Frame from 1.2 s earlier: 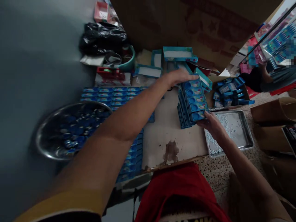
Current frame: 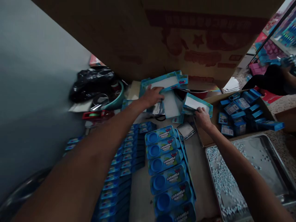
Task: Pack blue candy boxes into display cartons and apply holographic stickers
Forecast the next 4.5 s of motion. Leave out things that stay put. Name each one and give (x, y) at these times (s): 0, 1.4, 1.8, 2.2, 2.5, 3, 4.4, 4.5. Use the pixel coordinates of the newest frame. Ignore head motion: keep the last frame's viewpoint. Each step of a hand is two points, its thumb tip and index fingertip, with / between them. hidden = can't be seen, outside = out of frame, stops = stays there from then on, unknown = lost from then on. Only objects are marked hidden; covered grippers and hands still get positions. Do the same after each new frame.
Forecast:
teal display carton: (198, 105) outside outside (156, 161) (151, 166) stops
teal display carton: hidden (198, 196) (197, 216) (197, 216) (197, 216) (189, 196) (168, 218) (168, 218)
teal display carton: (171, 105) (171, 105) (168, 173) (166, 200) (164, 206) (165, 203) (152, 221) (152, 221)
teal display carton: (162, 84) outside outside stops
left hand: (159, 100)/(161, 98) outside (168, 205)/(168, 196) outside outside (160, 199)/(161, 184) outside outside
right hand: (196, 115)/(196, 116) outside outside (143, 164)/(144, 160) (153, 183)/(156, 174) (186, 195)/(189, 185) outside outside

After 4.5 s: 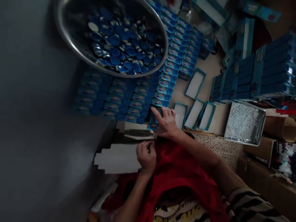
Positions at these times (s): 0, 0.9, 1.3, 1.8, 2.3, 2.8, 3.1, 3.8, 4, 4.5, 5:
teal display carton: (179, 116) (179, 116) (179, 116) (179, 110) (178, 116) (178, 116) (177, 120) stops
bunch of blue candy boxes: (156, 120) (201, 74) (198, 75) (203, 73) stops
bunch of blue candy boxes: hidden (187, 63) (187, 63) (187, 63) (186, 65) (186, 63) (195, 89) stops
bunch of blue candy boxes: hidden hidden hidden hidden hidden hidden (191, 50) (191, 50) (191, 50) (192, 52) (204, 51)
left hand: (153, 141)/(153, 140) (190, 100)/(191, 101) (192, 101)/(193, 102) (184, 113)/(188, 111) (178, 117)/(181, 116) (182, 115)/(184, 114) (183, 97)/(183, 95) (195, 88)/(192, 82) (191, 102)/(189, 96) (188, 124)/(189, 117) (187, 127)/(188, 123)
right hand: (154, 127)/(152, 107) (197, 79)/(204, 64) (195, 80)/(201, 64) (177, 72)/(182, 58) (179, 71)/(182, 55) (184, 73)/(184, 51) (192, 96)/(196, 78) (193, 94)/(195, 81) (191, 78)/(197, 56) (187, 59)/(189, 43) (200, 71)/(216, 42)

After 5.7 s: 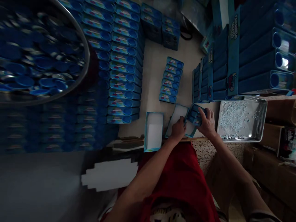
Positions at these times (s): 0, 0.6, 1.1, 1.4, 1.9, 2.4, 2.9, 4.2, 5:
teal display carton: (191, 125) (193, 123) (193, 123) (193, 123) (196, 128) (198, 122) (196, 126) stops
teal display carton: (177, 120) (177, 120) (177, 120) (177, 120) (177, 120) (177, 120) (177, 120) (177, 127) (176, 125)
teal display carton: (154, 131) (154, 131) (154, 131) (154, 131) (154, 131) (154, 131) (156, 130) (153, 125) (153, 125)
bunch of blue candy boxes: (121, 112) (121, 112) (124, 110) (122, 123) (193, 134) (196, 128) (195, 132) stops
bunch of blue candy boxes: hidden hidden hidden (129, 86) (129, 86) (129, 86) (129, 86) (180, 117) (183, 114)
left hand: (186, 123)/(185, 121) (150, 144)/(152, 140) (143, 158)/(145, 153) (149, 157)/(152, 155) (184, 148)/(186, 137) (189, 139)/(191, 130) (157, 144)/(158, 136) (170, 127)/(170, 126) (151, 127)/(150, 121)
right hand: (198, 122)/(200, 108) (126, 125)/(125, 102) (126, 122)/(111, 102) (129, 134)/(114, 116) (188, 144)/(185, 137) (190, 136)/(191, 123) (145, 111)/(152, 91) (182, 126)/(187, 107) (142, 89)/(145, 59)

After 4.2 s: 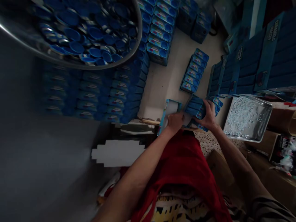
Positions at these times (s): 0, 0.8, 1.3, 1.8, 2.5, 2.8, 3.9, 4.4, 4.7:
teal display carton: (189, 116) (189, 114) (189, 114) (189, 114) (193, 115) (194, 112) stops
teal display carton: (169, 115) (169, 115) (169, 115) (169, 115) (169, 115) (169, 115) (169, 115) (166, 109) (168, 108)
bunch of blue candy boxes: (159, 46) (159, 46) (159, 46) (156, 45) (190, 121) stops
bunch of blue candy boxes: hidden hidden hidden hidden (166, 26) (166, 26) (161, 21) (163, 87) (167, 96)
left hand: (182, 115)/(182, 115) (168, 112)/(167, 107) (156, 126)/(152, 120) (167, 129)/(164, 125) (185, 134)/(184, 122) (187, 127)/(187, 116) (159, 109)/(159, 104) stops
right hand: (195, 116)/(203, 98) (171, 74)/(180, 47) (155, 56)/(158, 35) (153, 56)/(154, 25) (185, 129)/(183, 122) (187, 126)/(187, 115) (155, 24)/(159, 4) (167, 96)/(163, 68) (167, 105)/(163, 85)

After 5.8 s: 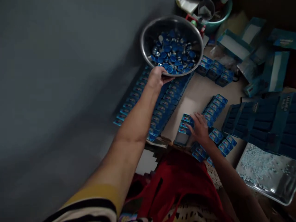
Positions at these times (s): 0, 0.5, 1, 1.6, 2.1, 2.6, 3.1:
steel bowl of blue caps: (172, 46) (169, 52) stops
bunch of blue candy boxes: hidden (149, 131) (153, 134) (159, 147) (182, 145) (181, 139) (183, 142)
left hand: (164, 72)/(167, 71) (146, 110)/(148, 107) (150, 132)/(154, 129) (147, 156)/(149, 151) (179, 151)/(180, 138) (179, 136)/(174, 130) (179, 146)/(173, 140)
right hand: (186, 124)/(189, 115) (155, 142)/(164, 124) (150, 139)/(157, 124) (158, 154)/(159, 140) (181, 152)/(179, 142) (180, 147)/(179, 133) (190, 117)/(191, 112)

